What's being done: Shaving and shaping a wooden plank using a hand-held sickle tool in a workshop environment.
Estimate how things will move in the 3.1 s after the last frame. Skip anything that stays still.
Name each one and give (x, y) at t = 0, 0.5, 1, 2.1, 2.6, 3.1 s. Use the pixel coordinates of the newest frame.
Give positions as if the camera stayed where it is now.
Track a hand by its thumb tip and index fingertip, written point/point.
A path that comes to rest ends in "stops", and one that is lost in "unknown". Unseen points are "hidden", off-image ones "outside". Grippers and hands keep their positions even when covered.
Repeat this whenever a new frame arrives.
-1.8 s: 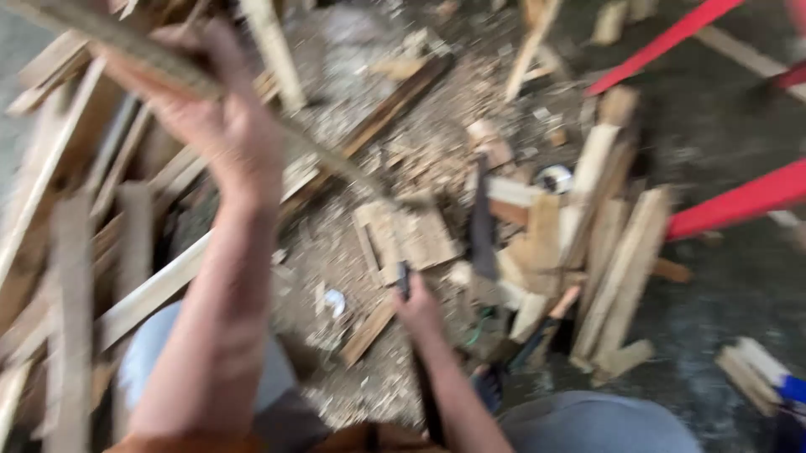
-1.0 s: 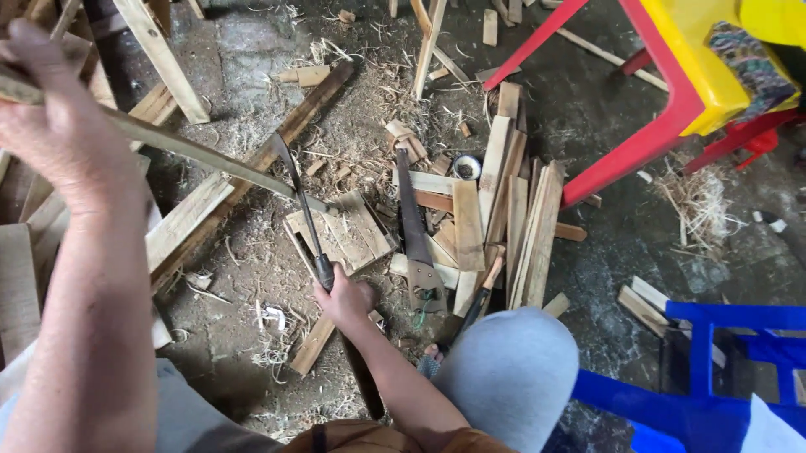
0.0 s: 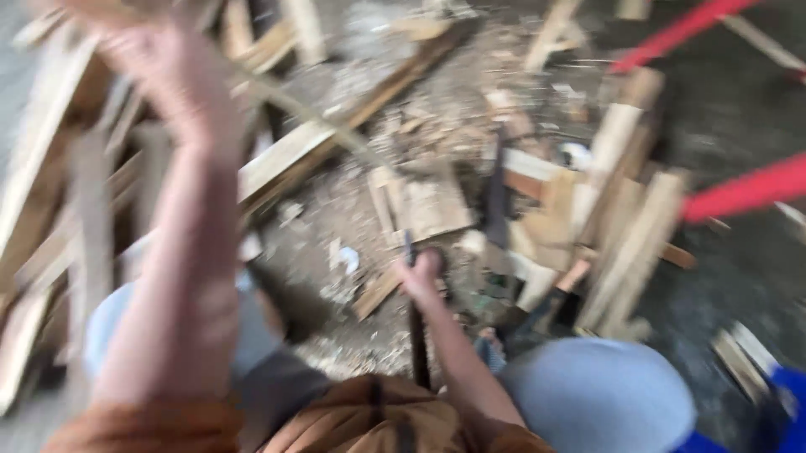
long yellowish wooden plank: (277, 96) (291, 107) (289, 110) (290, 98) (272, 108) hidden
sickle with long wooden handle: (409, 252) (394, 240) (403, 237) (438, 242) (422, 250) (416, 249)
left hand: outside (183, 10)/outside (173, 9)/outside (169, 28)/outside (151, 36)/outside unknown
right hand: (399, 260)/(419, 260) (387, 256)/(390, 266) (404, 253)/(390, 250) (435, 256)/(425, 250) (413, 269)/(408, 263) (406, 270)/(400, 262)

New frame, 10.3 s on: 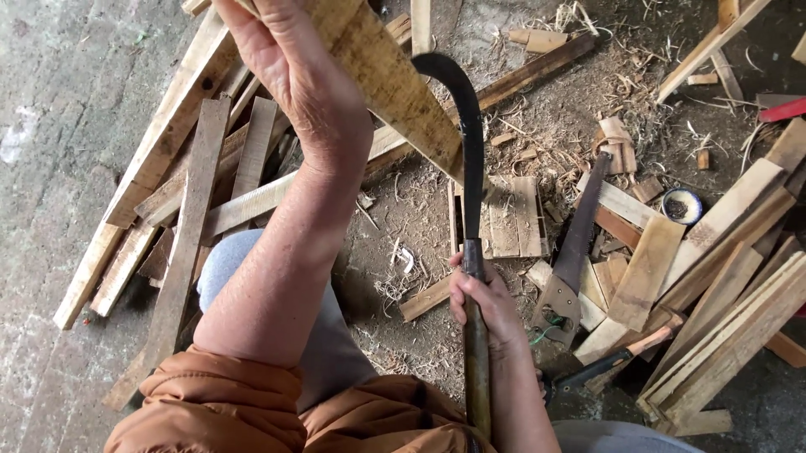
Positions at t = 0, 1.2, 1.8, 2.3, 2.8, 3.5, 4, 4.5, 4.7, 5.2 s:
long yellowish wooden plank: (384, 78) (369, 59) (373, 73) (375, 66) (370, 68) (375, 70) (381, 75) (372, 69) (368, 70) (372, 76)
sickle with long wooden handle: (472, 249) (451, 268) (465, 261) (467, 257) (466, 256) (455, 264) (468, 256) (465, 249) (466, 250) (457, 257)
left hand: outside (265, 23)/outside (260, 17)/outside (268, 13)/outside (268, 18)/outside (273, 12)/outside (259, 11)/outside (268, 16)/outside (260, 20)/outside (286, 13)/outside
right hand: (455, 278)/(451, 262) (440, 286)/(468, 247) (452, 284)/(482, 240) (454, 280)/(477, 241) (456, 277)/(482, 236) (449, 277)/(474, 239) (456, 274)/(479, 234) (460, 263)/(477, 231) (456, 266)/(478, 228) (452, 269)/(474, 232)

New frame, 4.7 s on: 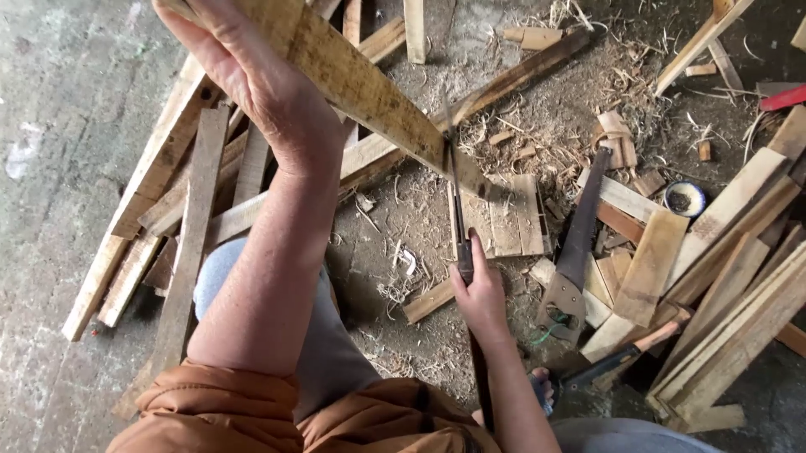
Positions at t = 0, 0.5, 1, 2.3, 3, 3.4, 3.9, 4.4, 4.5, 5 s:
sickle with long wooden handle: (463, 252) (453, 260) (464, 255) (505, 248) (485, 250) stops
left hand: (242, 36)/outside (267, 27)/outside (235, 36)/outside (233, 33)/outside (249, 35)/outside (283, 29)/(209, 10) (258, 40)/(198, 1) (298, 26)/(212, 11) (290, 30)/(207, 13) (278, 40)/(210, 16)
right hand: (454, 268)/(475, 230) (449, 272)/(470, 234) (456, 274)/(476, 239) (500, 254)/(486, 246) (472, 260)/(463, 254) (474, 261)/(463, 258) (469, 262)/(461, 257) stops

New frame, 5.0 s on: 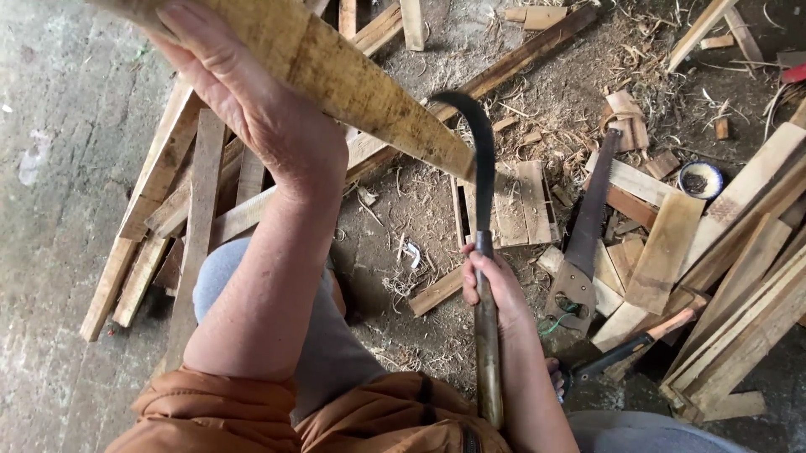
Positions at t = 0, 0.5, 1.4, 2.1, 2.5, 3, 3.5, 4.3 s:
left hand: (256, 33)/(173, 12) (249, 39)/(166, 10) (265, 33)/(176, 11) (262, 32)/(176, 9) (253, 34)/outside (265, 43)/(186, 13) (204, 50)/outside (261, 34)/(176, 13)
right hand: (471, 261)/(461, 253) (470, 262)/(463, 256) (468, 261)/(464, 254) (461, 269)/(459, 253) (472, 265)/(479, 258) (469, 266)/(464, 257) (483, 260)/(473, 257) (466, 264)/(461, 255)

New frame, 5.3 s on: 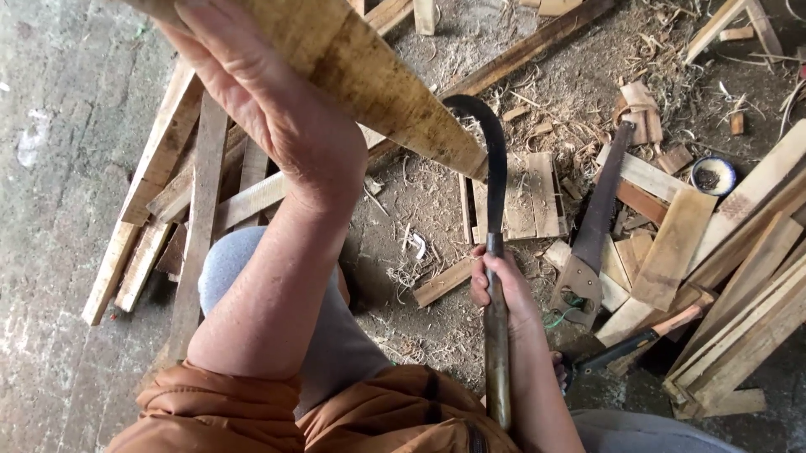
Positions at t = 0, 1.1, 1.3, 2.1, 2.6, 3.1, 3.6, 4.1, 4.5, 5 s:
left hand: (259, 37)/(193, 4) (300, 58)/(236, 17) (254, 59)/outside (267, 36)/outside (261, 26)/outside (251, 45)/outside (245, 45)/outside (235, 35)/outside (228, 35)/outside (223, 47)/outside
right hand: (484, 259)/(475, 254) (485, 260)/(475, 256) (481, 261)/(469, 255) (469, 268)/(462, 258) (469, 263)/(464, 254) (482, 263)/(472, 258) (480, 263)/(470, 255) (476, 263)/(464, 255) stops

